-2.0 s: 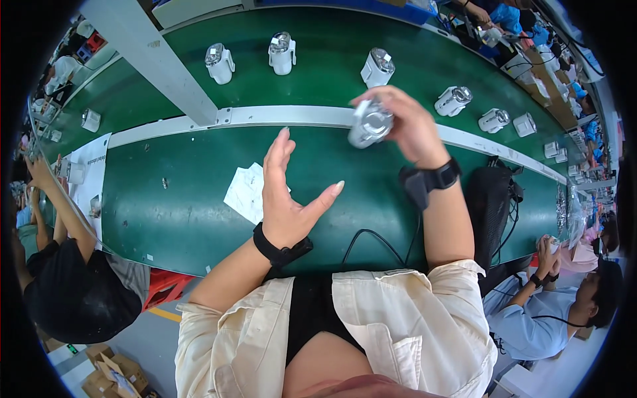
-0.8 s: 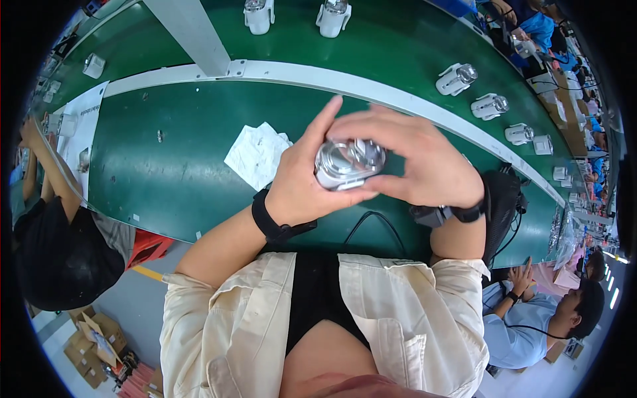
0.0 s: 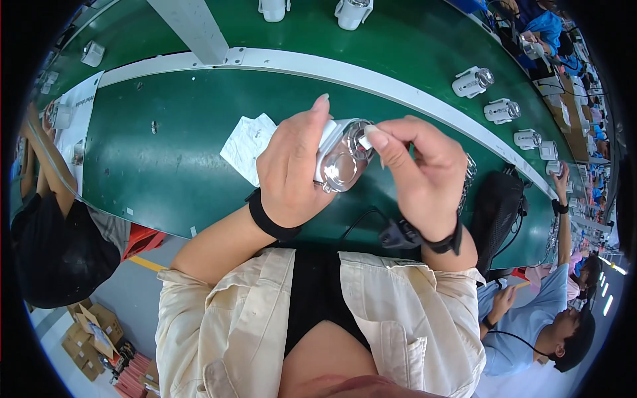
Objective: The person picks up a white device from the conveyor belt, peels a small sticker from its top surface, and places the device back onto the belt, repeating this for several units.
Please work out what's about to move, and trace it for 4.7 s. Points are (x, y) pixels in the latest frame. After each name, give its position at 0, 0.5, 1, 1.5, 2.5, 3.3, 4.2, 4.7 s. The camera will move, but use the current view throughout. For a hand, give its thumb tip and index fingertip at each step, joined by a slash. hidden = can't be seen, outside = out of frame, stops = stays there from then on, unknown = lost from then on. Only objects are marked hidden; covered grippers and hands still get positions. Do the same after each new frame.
white device with chrome top: (343, 155) (335, 152) (339, 157) (342, 157) (438, 49) (452, 51) stops
white device with chrome top: (353, 11) (353, 11) (353, 11) (353, 11) (353, 11) (354, 85) (349, 152) (336, 145)
left hand: (346, 148)/(321, 92) (344, 138)/(321, 93) (353, 162)/(324, 98) (347, 165)/(320, 100) (362, 157)/(318, 82) (357, 159)/(303, 80) (356, 167)/(321, 89) unknown
right hand: (369, 140)/(370, 135) (357, 149)/(359, 132) (355, 134)/(329, 103) (362, 127)/(318, 109) (460, 40)/(446, 34) (376, 98)/(372, 33) (378, 142)/(378, 135) (367, 129)/(364, 114)

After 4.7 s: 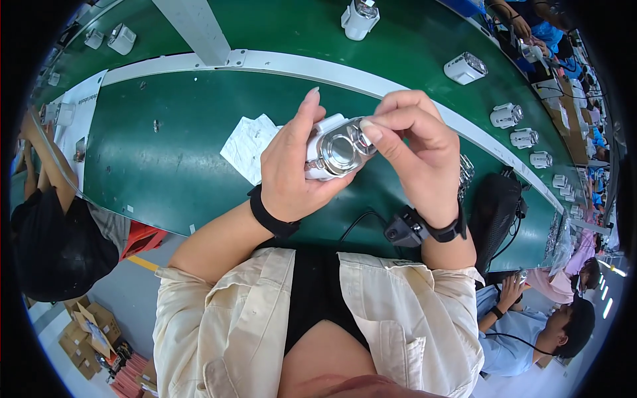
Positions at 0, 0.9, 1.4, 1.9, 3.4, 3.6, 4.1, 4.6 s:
white device with chrome top: (339, 148) (347, 151) (355, 156) (358, 159) (357, 165) (358, 167) (359, 170) (353, 168)
right hand: (371, 133)/(368, 119) (374, 142)/(326, 122) (374, 144)/(332, 126) (377, 142)/(333, 125) (370, 153)/(327, 131) (364, 154)/(324, 136) (361, 169)/(318, 136) (363, 165)/(323, 136)

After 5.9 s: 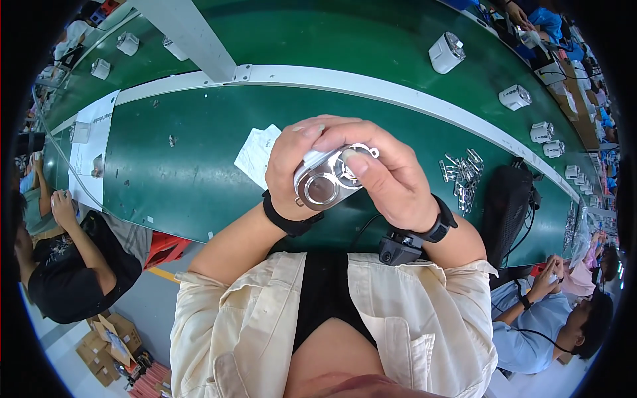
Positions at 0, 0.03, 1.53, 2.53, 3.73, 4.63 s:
white device with chrome top: (332, 176) (334, 176) (451, 55) stops
white device with chrome top: (446, 53) (446, 53) (361, 161) (343, 148) stops
left hand: (359, 172)/(314, 128) (360, 171)/(316, 126) (374, 192)/(344, 100) (350, 147)/(314, 97) (358, 142)/(328, 100) (349, 154)/(324, 111)
right hand: (360, 159)/(319, 148) (357, 160)/(320, 147) (370, 188)/(351, 133) (376, 137)/(378, 135) (376, 147)/(376, 125) (359, 133)/(334, 107)

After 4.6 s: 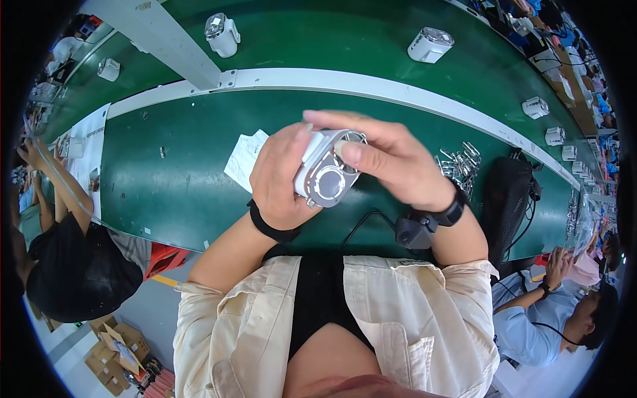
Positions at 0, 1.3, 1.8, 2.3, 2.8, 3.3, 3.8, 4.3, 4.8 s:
white device with chrome top: (329, 167) (323, 173) (345, 50) (400, 33) stops
white device with chrome top: (222, 35) (222, 35) (222, 35) (222, 35) (247, 80) (304, 160) (289, 140) (292, 144) (299, 161)
left hand: (340, 163)/(306, 125) (341, 168)/(307, 139) (340, 150)/(297, 100) (340, 150)/(297, 103) (311, 123)/(229, 90) (329, 138)/(303, 91) (332, 146)/(300, 104) (333, 150)/(294, 106) (334, 170)/(293, 120)
right hand: (346, 147)/(319, 117) (334, 146)/(298, 132) (362, 30)/(344, 33) (319, 4)/outside (304, 83)/(275, 49) (369, 161)/(373, 124) (361, 133)/(361, 127) (356, 142)/(355, 132) (344, 158)/(321, 115)

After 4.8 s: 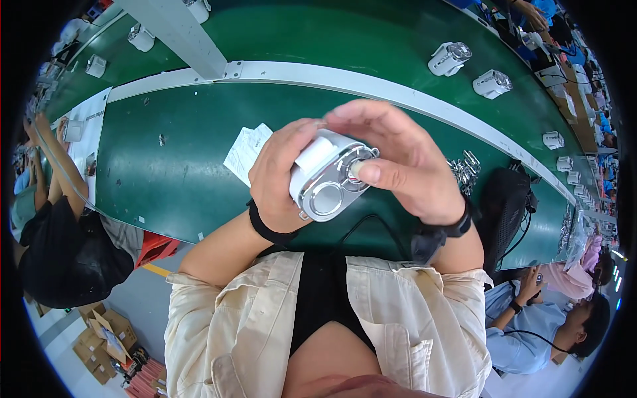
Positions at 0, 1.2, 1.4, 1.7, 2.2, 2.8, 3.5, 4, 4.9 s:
white device with chrome top: (330, 175) (323, 175) (332, 183) (334, 180) (381, 48) (430, 47) stops
white device with chrome top: (198, 10) (198, 10) (198, 10) (198, 10) (198, 10) (198, 10) (293, 69) (349, 165) (339, 150)
left hand: (345, 176)/(311, 123) (341, 168)/(299, 118) (343, 165)/(310, 123) (346, 164)/(314, 118) (350, 143)/(309, 88) (353, 140)/(315, 89) (336, 129)/(263, 79) (361, 181)/(342, 117) (345, 162)/(326, 116)
right hand: (362, 168)/(341, 120) (337, 169)/(305, 127) (349, 181)/(315, 137) (347, 179)/(316, 140) (411, 33)/(395, 29) outside (319, 76)/(289, 35) (389, 177)/(387, 139) (367, 141)/(375, 143)

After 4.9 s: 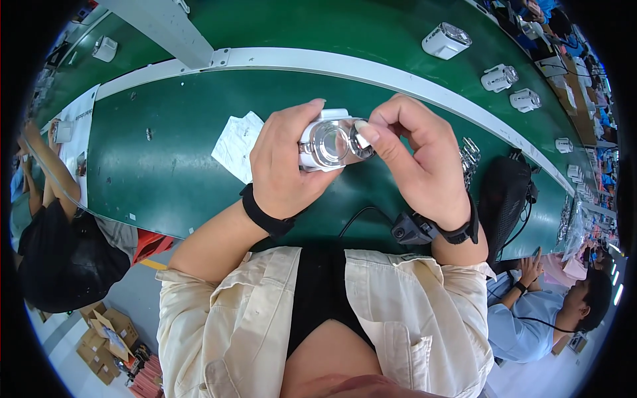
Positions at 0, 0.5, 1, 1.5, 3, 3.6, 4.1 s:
white device with chrome top: (334, 142) (331, 138) (327, 134) (331, 137) (318, 154) (323, 147) (349, 60)
left hand: (341, 155)/(320, 104) (342, 156)/(313, 101) (340, 154)/(310, 100) (340, 141)/(311, 100) (340, 157)/(295, 108) (343, 156)/(307, 107) (349, 134)/(299, 77)
right hand: (365, 132)/(374, 134) (365, 124)/(366, 114) (359, 125)/(343, 106) (360, 129)/(332, 111) (347, 156)/(310, 134) (343, 149)/(316, 126) (382, 49)/(361, 42)

